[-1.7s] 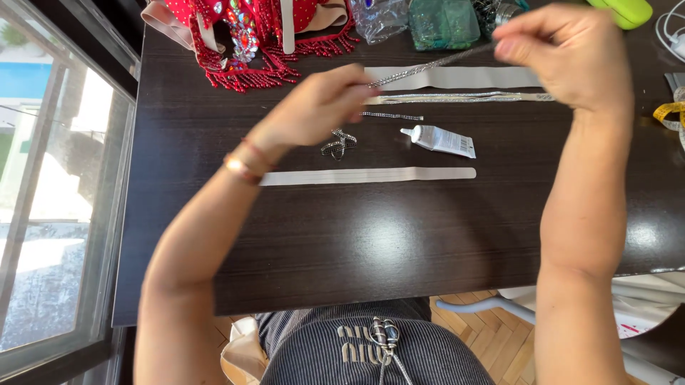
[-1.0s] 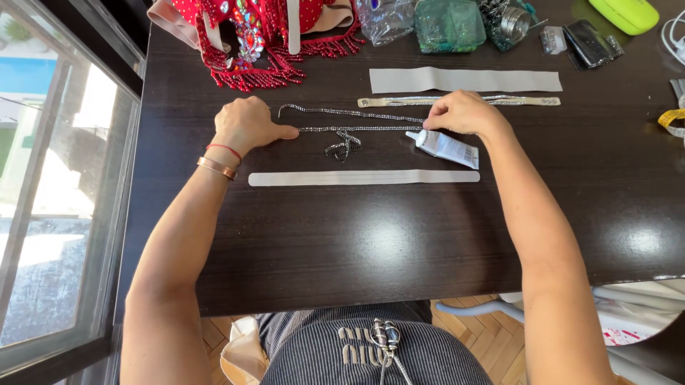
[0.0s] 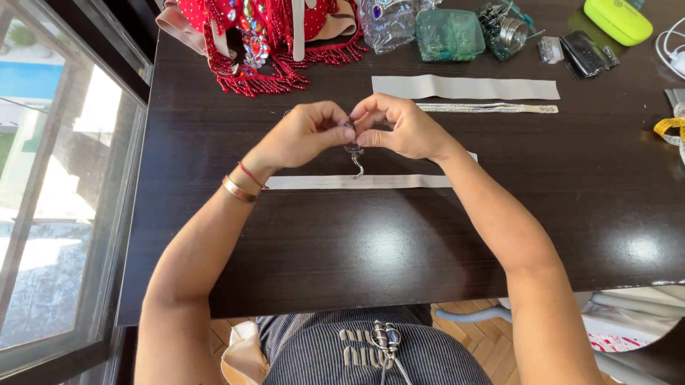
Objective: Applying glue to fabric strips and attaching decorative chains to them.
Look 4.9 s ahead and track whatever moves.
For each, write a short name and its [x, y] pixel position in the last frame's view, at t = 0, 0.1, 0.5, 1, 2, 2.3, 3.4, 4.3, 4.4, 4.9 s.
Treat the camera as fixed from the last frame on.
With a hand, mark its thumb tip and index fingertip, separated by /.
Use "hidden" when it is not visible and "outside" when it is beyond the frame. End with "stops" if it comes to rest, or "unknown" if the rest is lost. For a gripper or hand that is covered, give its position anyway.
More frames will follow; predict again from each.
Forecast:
white glue tube: [453, 151] [453, 151] [453, 151] [453, 151] [447, 144] [433, 156] [439, 158] [612, 133] [603, 135] [516, 122]
small white glue cap: hidden hidden hidden hidden [410, 129] [381, 148] hidden [483, 138] [486, 136] [477, 131]
rhinestone chain: [353, 148] [354, 146] [349, 137] [329, 152] [319, 158] stops
left hand: [352, 136]/[348, 133] [357, 130]/[353, 131] [314, 142]/[313, 148] [264, 147]/[267, 148] [325, 146]/[330, 134] [373, 152]/[375, 145] [379, 149]/[370, 152] [474, 139]/[473, 133] [473, 133]/[470, 135] [309, 238]/[308, 227]
right hand: [358, 141]/[352, 117] [357, 137]/[350, 115] [390, 139]/[383, 130] [394, 154]/[393, 158] [443, 161]/[449, 140] [423, 179]/[427, 149] [428, 173]/[434, 151] [597, 159]/[604, 150] [607, 154]/[600, 149] [543, 124]/[522, 123]

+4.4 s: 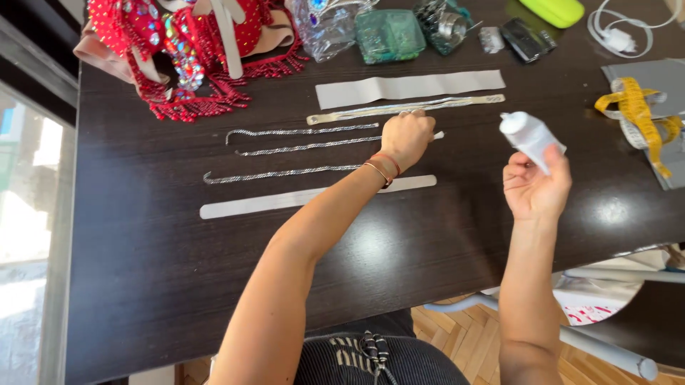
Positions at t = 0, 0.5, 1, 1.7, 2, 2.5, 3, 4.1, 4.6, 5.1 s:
white glue tube: [532, 139] [458, 135] [271, 173] [259, 188] [257, 189] [258, 191] [262, 191] [274, 188] [288, 182] [287, 187]
left hand: [427, 134]/[424, 136] [262, 273]/[259, 261] [232, 245]/[222, 221] [242, 250]/[234, 219] stops
right hand: [550, 146]/[545, 140] [484, 125]/[466, 124] [267, 187]/[268, 162] [255, 196]/[259, 182] [253, 195]/[257, 183] [254, 196]/[258, 186] [258, 195]/[262, 185] [272, 191]/[277, 182] [282, 191]/[284, 184] [282, 192]/[287, 184]

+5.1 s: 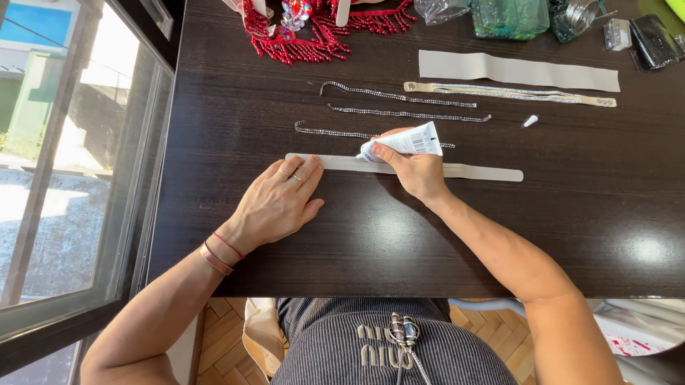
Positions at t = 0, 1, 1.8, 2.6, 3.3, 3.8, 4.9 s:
white glue tube: [402, 142] [406, 144] [415, 145] [420, 146] [429, 147] [433, 150] [447, 151]
right hand: [374, 149]/[379, 142] [378, 150]/[385, 143] [387, 150]/[394, 144] [390, 149]/[397, 144] [397, 150]/[405, 144] [402, 151]/[408, 147] [417, 150]/[424, 146]

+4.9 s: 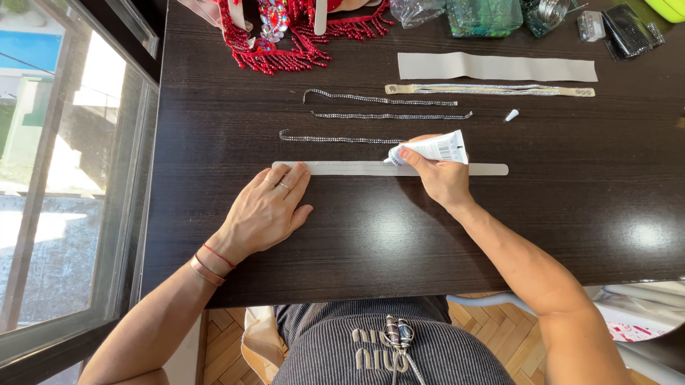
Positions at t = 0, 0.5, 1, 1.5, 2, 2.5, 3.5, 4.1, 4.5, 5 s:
white glue tube: [429, 150] [436, 151] [442, 151] [447, 152] [453, 152] [457, 153] [467, 155] [474, 155] [479, 156] [486, 157]
right hand: [400, 151]/[407, 147] [403, 153]/[411, 149] [410, 153]/[418, 149] [415, 155]/[423, 149] [420, 152]/[429, 148] [425, 154]/[433, 151] [436, 155]/[443, 152] [442, 156]/[451, 152] [445, 155]/[454, 151] [454, 155]/[462, 151]

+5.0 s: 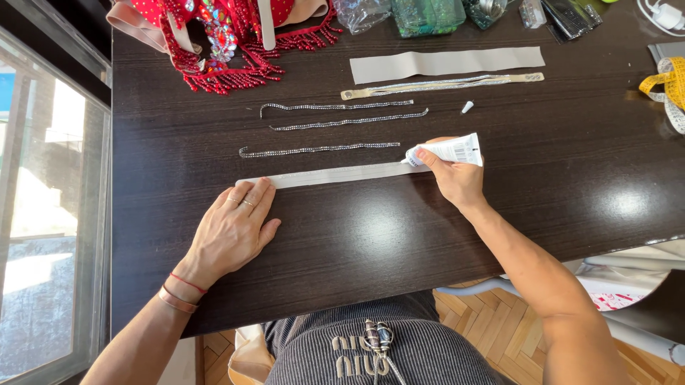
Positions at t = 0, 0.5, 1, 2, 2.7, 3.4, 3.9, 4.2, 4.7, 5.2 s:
white glue tube: [445, 152] [451, 153] [457, 154] [466, 153] [470, 153] [476, 154] [480, 147] [481, 148] [483, 149] [458, 125]
right hand: [414, 153]/[422, 148] [422, 153]/[430, 150] [426, 154]/[434, 151] [434, 152]/[442, 149] [441, 153]/[449, 149] [449, 152]/[456, 147] [454, 148]/[459, 144] [454, 149]/[459, 145] [455, 150]/[462, 146] [429, 134]/[435, 122]

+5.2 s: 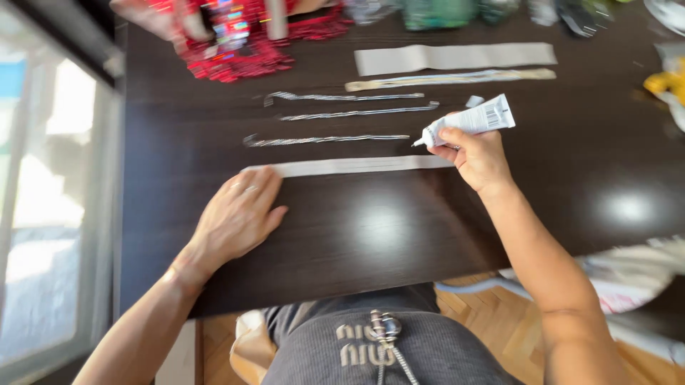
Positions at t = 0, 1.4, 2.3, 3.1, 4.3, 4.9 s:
white glue tube: [469, 121] [321, 146] [505, 97] hidden [532, 101] [532, 101]
rhinestone chain: [326, 139] [326, 139] [326, 139] [326, 139] [355, 125] [370, 130]
left hand: [287, 206]/[281, 175] [286, 207]/[278, 178] [291, 207]/[288, 180] [256, 144]/[255, 125] [256, 135]/[247, 121] [270, 135]/[256, 114]
right hand: [439, 129]/[446, 117] [304, 155]/[312, 142] [497, 77]/[509, 69] [471, 95]/[475, 87] [449, 122]/[449, 113] [476, 129]/[477, 119]

